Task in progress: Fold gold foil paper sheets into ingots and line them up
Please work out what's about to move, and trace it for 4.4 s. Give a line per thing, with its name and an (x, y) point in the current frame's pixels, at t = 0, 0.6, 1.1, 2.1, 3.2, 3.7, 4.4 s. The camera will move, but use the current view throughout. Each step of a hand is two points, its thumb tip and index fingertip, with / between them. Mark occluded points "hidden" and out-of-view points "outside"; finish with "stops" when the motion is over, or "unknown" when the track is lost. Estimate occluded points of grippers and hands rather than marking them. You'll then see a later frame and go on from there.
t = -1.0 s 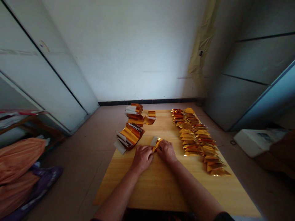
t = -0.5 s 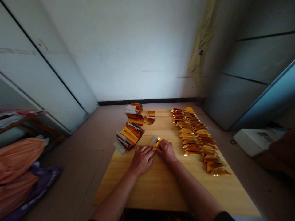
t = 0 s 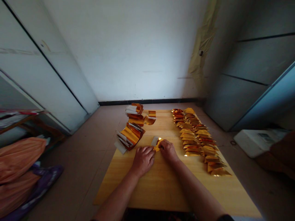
left hand: (153, 158)/(157, 152) (153, 150)/(153, 150) (151, 148)/(152, 149) (153, 149)/(153, 151) (155, 153)/(156, 150) (156, 157)/(157, 150) (155, 159)/(158, 151)
right hand: (162, 147)/(159, 148) (160, 149)/(159, 151) (159, 154)/(158, 154) (160, 154)/(159, 155) (162, 151)/(160, 149) (162, 148)/(162, 150) (160, 146)/(161, 146)

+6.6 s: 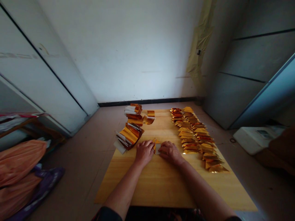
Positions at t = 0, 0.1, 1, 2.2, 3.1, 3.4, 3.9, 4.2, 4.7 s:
left hand: (153, 149)/(155, 144) (153, 149)/(155, 144) (153, 150)/(156, 144) (154, 151)/(156, 145) (152, 155)/(155, 152) (154, 154)/(156, 151) (153, 149)/(155, 148) (148, 148)/(154, 142) (149, 146)/(152, 141)
right hand: (160, 154)/(158, 152) (159, 153)/(159, 153) (158, 148)/(157, 150) (163, 148)/(159, 147) (162, 155)/(160, 155) (161, 154)/(160, 152) (162, 149)/(160, 151) (162, 147)/(160, 147) (163, 145)/(162, 145)

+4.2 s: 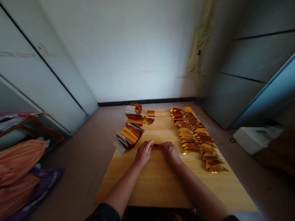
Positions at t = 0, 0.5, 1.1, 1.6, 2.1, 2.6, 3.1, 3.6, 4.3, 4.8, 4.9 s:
left hand: (149, 148)/(154, 142) (149, 146)/(153, 141) (150, 146)/(154, 143) (151, 148)/(155, 150) (154, 148)/(155, 148) (152, 149)/(155, 147) (152, 149)/(156, 147) (154, 150)/(155, 147) (153, 146)/(154, 148) stops

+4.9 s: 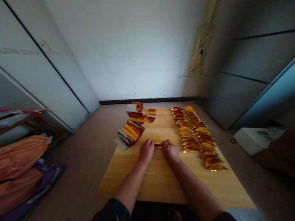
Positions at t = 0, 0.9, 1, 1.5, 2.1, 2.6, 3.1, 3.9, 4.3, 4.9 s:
gold foil sheet folded into an ingot: (158, 144) (158, 144) (158, 143) (158, 146) (187, 164) (193, 156) (191, 154) stops
left hand: (151, 144)/(153, 146) (152, 145)/(155, 140) (151, 144)/(153, 138) (144, 143)/(148, 142) (145, 143)/(149, 143) stops
right hand: (164, 144)/(163, 146) (165, 143)/(164, 145) (166, 143)/(165, 144) (165, 145)/(166, 148) (198, 166)/(196, 166) (204, 159)/(203, 161) (202, 155)/(202, 158) (196, 158)/(196, 160) (195, 156)/(196, 160) (195, 156)/(197, 160)

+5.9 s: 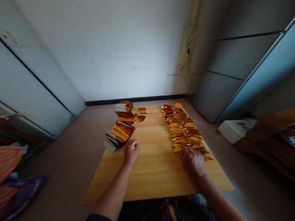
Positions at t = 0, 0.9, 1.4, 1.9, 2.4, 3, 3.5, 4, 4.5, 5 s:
gold foil sheet folded into an ingot: (179, 149) (181, 149) (181, 149) (182, 149) (181, 150) (180, 149) (177, 150) (173, 152) (180, 157) (169, 159)
left hand: (137, 144)/(140, 143) (136, 143)/(140, 143) (137, 144)/(140, 142) (137, 144)/(140, 142) (137, 143)/(140, 143) (144, 147)/(148, 145) (172, 154)/(173, 153) (166, 154)/(170, 154) (176, 156)/(176, 159) (167, 159)/(165, 160)
right hand: (184, 151)/(184, 154) (169, 164)/(169, 168) (179, 160)/(178, 161) (180, 158)/(180, 161) (157, 165)/(158, 168) (187, 148)/(186, 145) (185, 150)/(183, 150) (180, 155)/(177, 156) (186, 158)/(186, 160) (174, 158)/(173, 161)

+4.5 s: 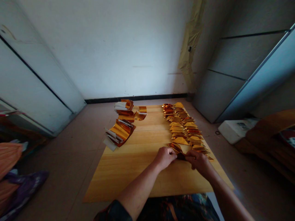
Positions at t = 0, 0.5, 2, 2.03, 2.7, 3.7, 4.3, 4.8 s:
gold foil sheet folded into an ingot: (181, 157) (169, 158) (155, 156) (155, 155) (151, 153) stops
left hand: (176, 156)/(176, 159) (167, 159)/(165, 160) (154, 154)/(155, 152) (153, 154)/(154, 152) (149, 154)/(150, 157) (144, 156)/(151, 154) (148, 154)/(151, 153) (147, 152)/(151, 153)
right hand: (186, 157)/(186, 160) (174, 158)/(173, 160) (159, 155)/(158, 154) (158, 154)/(157, 153) (155, 153)/(153, 154) (159, 153)/(155, 153) (156, 154)/(155, 153) (154, 154)/(155, 154)

